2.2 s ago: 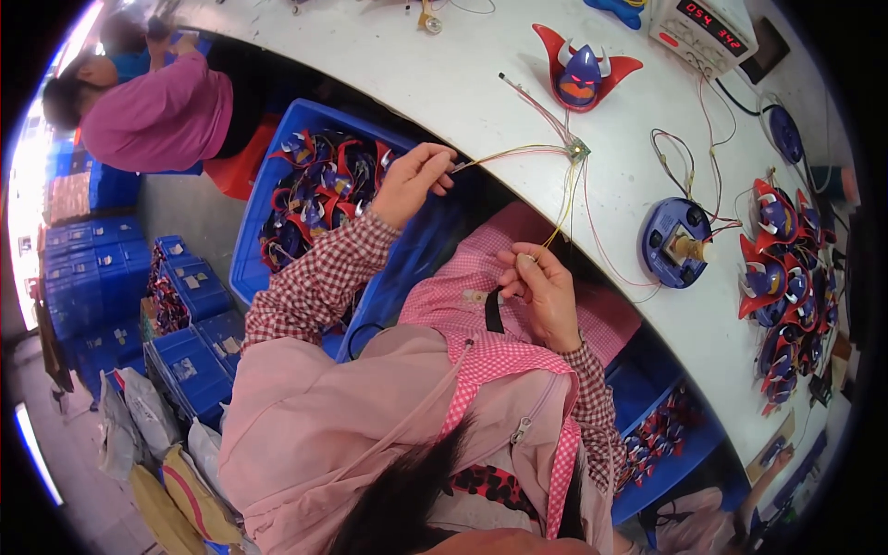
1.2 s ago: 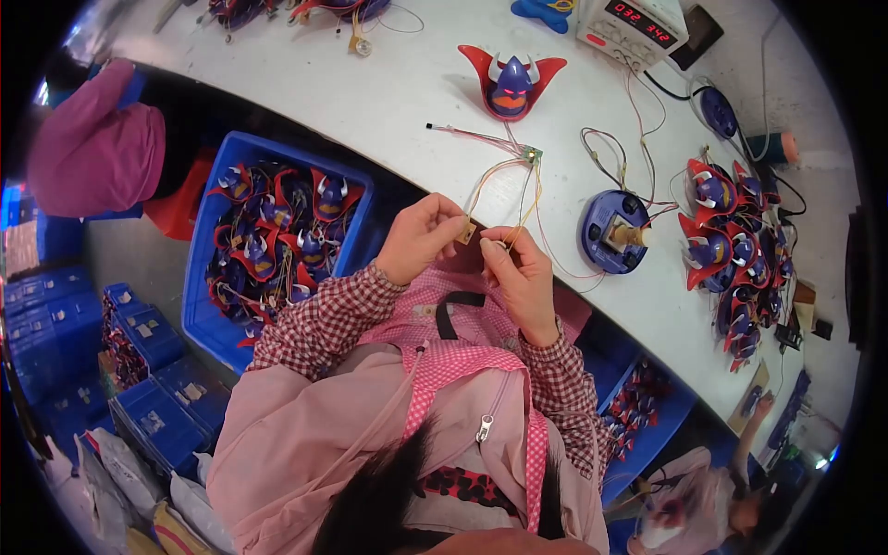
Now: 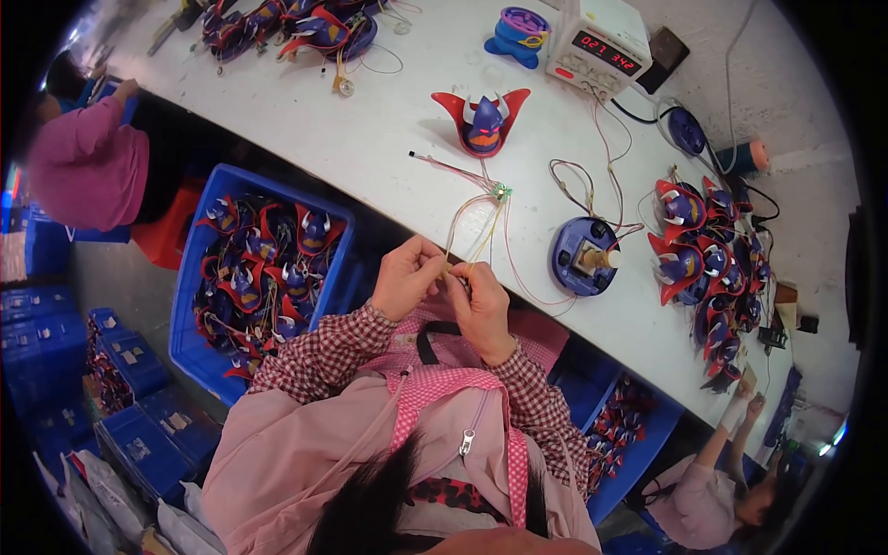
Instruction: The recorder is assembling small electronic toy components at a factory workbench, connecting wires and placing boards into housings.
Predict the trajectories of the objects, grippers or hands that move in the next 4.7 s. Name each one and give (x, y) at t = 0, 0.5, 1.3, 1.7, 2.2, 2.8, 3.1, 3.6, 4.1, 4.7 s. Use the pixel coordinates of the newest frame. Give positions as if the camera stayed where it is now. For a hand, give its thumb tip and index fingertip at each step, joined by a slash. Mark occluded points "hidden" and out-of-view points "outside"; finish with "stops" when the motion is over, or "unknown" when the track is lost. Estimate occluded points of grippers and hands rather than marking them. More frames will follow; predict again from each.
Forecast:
purple horned toy head with red collar: (484, 125) (484, 125) (484, 125) (484, 125) (484, 125) (484, 125) (483, 119) (546, 194) (603, 272) (296, 168)
round purple toy base: (583, 257) (583, 257) (583, 257) (595, 261) (607, 269) (597, 268) (597, 268) (597, 268) (596, 297) (334, 197)
green circuit board with wires and speaker: (499, 191) (503, 192) (507, 193) (489, 200) (489, 200) (489, 200) (485, 195) (588, 249) hidden hidden
wired battery test block with handle: (592, 258) (592, 258) (592, 258) (592, 258) (605, 276) (644, 299) (630, 292) stops
left hand: (443, 259)/(441, 262) (445, 260)/(443, 262) (432, 254)/(431, 245) (573, 302)/(595, 227) (592, 302)/(608, 232) (493, 162)/(452, 115) (506, 148)/(454, 110) (547, 229)/(551, 176) (587, 316)/(589, 252) (299, 204)/(297, 142)
right hand: (452, 281)/(457, 272) (454, 280)/(460, 272) (453, 285)/(463, 270) (614, 289)/(637, 274) (617, 285)/(625, 283) (656, 310)/(674, 305) (478, 207)/(499, 189) (589, 254)/(587, 243) (623, 277)/(635, 258) (502, 286)/(528, 239)

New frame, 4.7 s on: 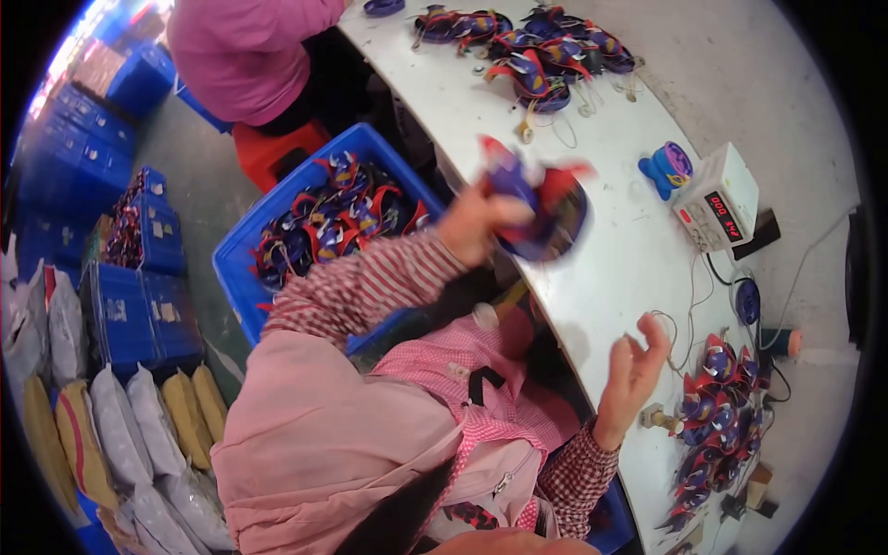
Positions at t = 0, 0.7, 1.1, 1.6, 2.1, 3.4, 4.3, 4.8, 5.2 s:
purple horned toy head with red collar: (516, 183) (471, 38) (514, 51) hidden hidden hidden hidden hidden hidden
wired battery test block with handle: (659, 419) (659, 419) (659, 419) (659, 419) (659, 419) (659, 419) (663, 409) (641, 364) (637, 361)
purple horned toy head with red collar: (717, 361) (717, 361) (717, 361) (722, 365) (760, 341) (624, 239) (616, 232) stops
round purple toy base: hidden (714, 358) (714, 358) (713, 370) (737, 361) (615, 351) (624, 333) (619, 350) (622, 350)
left hand: (523, 213)/(529, 165) (472, 51)/(456, 40) (506, 66)/(496, 50) (714, 385)/(730, 350) (756, 368)/(757, 340) (616, 233)/(646, 250) (641, 320)/(645, 309) (627, 329)/(637, 318) (628, 328)/(637, 317)
right hand: (626, 344)/(651, 321) (610, 309)/(629, 304) (665, 403)/(692, 399) (725, 378)/(728, 384) (749, 381)/(749, 382) (639, 371)/(632, 372) (666, 407)/(671, 405) (640, 363)/(650, 362) (636, 360)/(649, 358)

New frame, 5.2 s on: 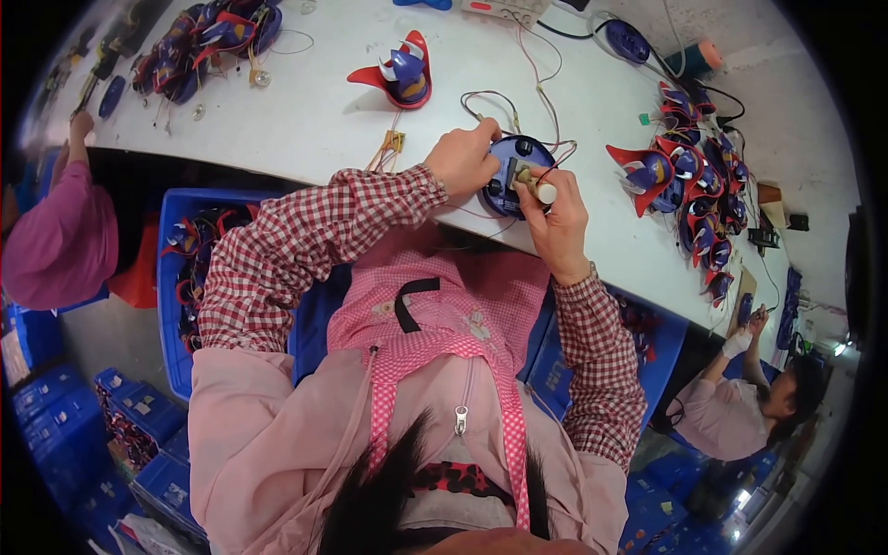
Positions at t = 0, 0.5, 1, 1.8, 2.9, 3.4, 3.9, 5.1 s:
left hand: (492, 155)/(495, 135) (487, 147)/(488, 132) (332, 186)/(324, 171) (316, 232)/(314, 207) (335, 228)/(339, 229) (358, 214)/(357, 219) (367, 214)/(365, 222) (370, 221)/(371, 226)
right hand: (522, 186)/(536, 174) (522, 182)/(535, 170) (428, 138)/(431, 131) (376, 135)/(389, 139) (383, 225)/(374, 231) (382, 230)/(381, 224) (382, 230)/(385, 222) (388, 230)/(390, 219)

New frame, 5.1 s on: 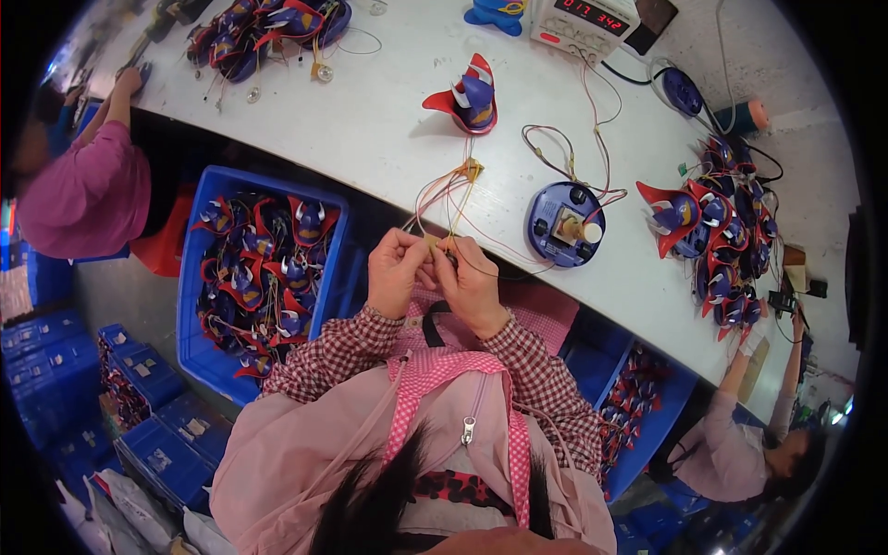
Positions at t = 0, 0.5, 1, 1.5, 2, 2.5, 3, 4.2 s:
wired battery test block with handle: (576, 229) (576, 229) (576, 229) (579, 215) (648, 253) stops
purple horned toy head with red collar: (473, 100) (473, 100) (473, 100) (473, 100) (473, 100) (473, 100) (483, 106) (444, 121)
round purple toy base: (565, 225) (565, 225) (565, 225) (570, 215) (583, 233) (576, 226) (576, 226) (482, 155)
left hand: (422, 242)/(421, 247) (425, 243)/(424, 248) (429, 255)/(403, 239) (564, 258)/(575, 179) (564, 267)/(572, 190) (485, 150)/(449, 96) (498, 137)/(473, 106) (444, 123)/(472, 116)
right hand: (440, 255)/(443, 245) (441, 255)/(445, 248) (487, 296)/(497, 281) (572, 220)/(589, 209) (655, 249)/(656, 247) (601, 243)/(612, 225) (481, 176)/(494, 169) (543, 140)/(534, 137)

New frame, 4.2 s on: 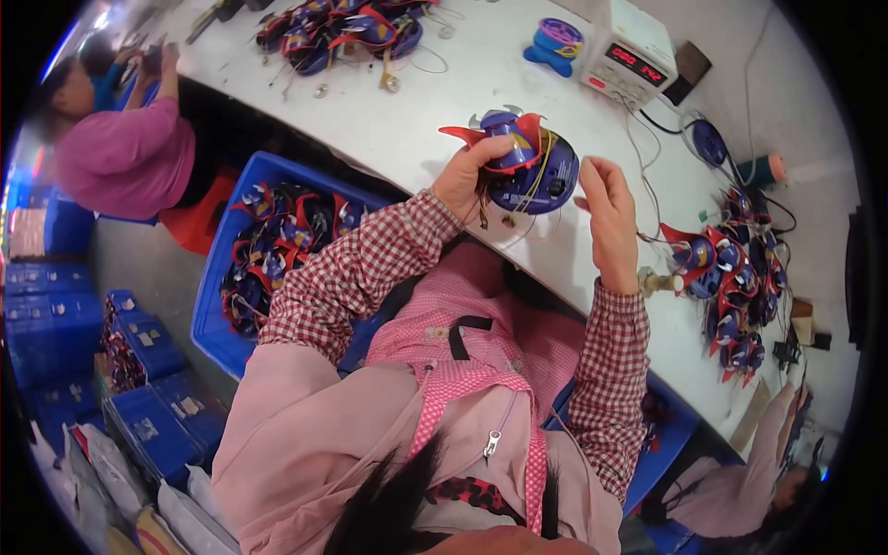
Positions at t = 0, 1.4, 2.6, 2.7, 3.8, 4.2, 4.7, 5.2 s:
purple horned toy head with red collar: (505, 142) (332, 36) hidden hidden hidden hidden hidden hidden
round purple toy base: (537, 173) (356, 57) hidden hidden hidden hidden hidden hidden
purple horned toy head with red collar: (694, 254) hidden (708, 256) (706, 255) hidden hidden (508, 106) (499, 108)
round purple toy base: (705, 283) hidden (703, 271) (705, 272) (757, 342) (749, 388) (609, 271) (607, 249)
green circuit board with wires and speaker: hidden hidden hidden hidden hidden (738, 351) (528, 225) (472, 149)
left hand: (511, 141)/(531, 140) (359, 33)/(330, 29) (710, 278)/(715, 230) (702, 282)/(711, 234) (807, 244)/(829, 174) unknown
right hand: (587, 167)/(579, 165) (540, 219)/(544, 216) (710, 281)/(715, 287) (711, 282)/(714, 287) (749, 361)/(749, 351) (748, 409)/(758, 391) (623, 295)/(625, 286) (641, 301)/(658, 293)

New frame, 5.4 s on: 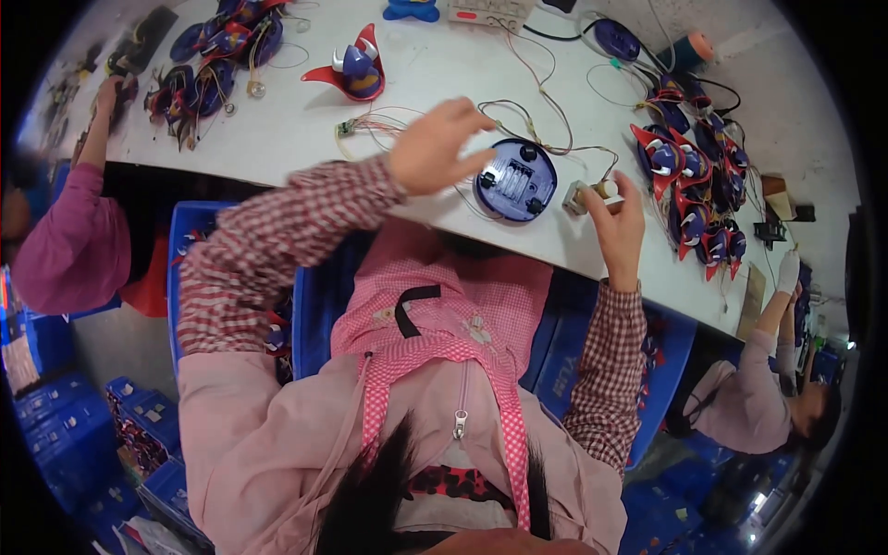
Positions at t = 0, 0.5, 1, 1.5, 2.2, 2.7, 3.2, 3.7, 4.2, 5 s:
wired battery test block with handle: (588, 196) (542, 175) (524, 189) stops
left hand: (483, 151)/(486, 122) (501, 152)/(493, 146) (495, 151)/(491, 141) (418, 130)/(420, 110) (322, 144)/(326, 118) (338, 134)/(339, 121) (329, 142)/(335, 124) (343, 223)/(339, 208) (344, 218)/(355, 212) (377, 175)/(379, 187)
right hand: (601, 189)/(621, 178) (543, 176)/(549, 167) (511, 187)/(524, 178) (518, 197)/(538, 184) (383, 207)/(386, 189) (381, 190)/(385, 183) (416, 163)/(413, 145) (407, 162)/(406, 147) (385, 181)/(382, 162) (390, 190)/(393, 175)

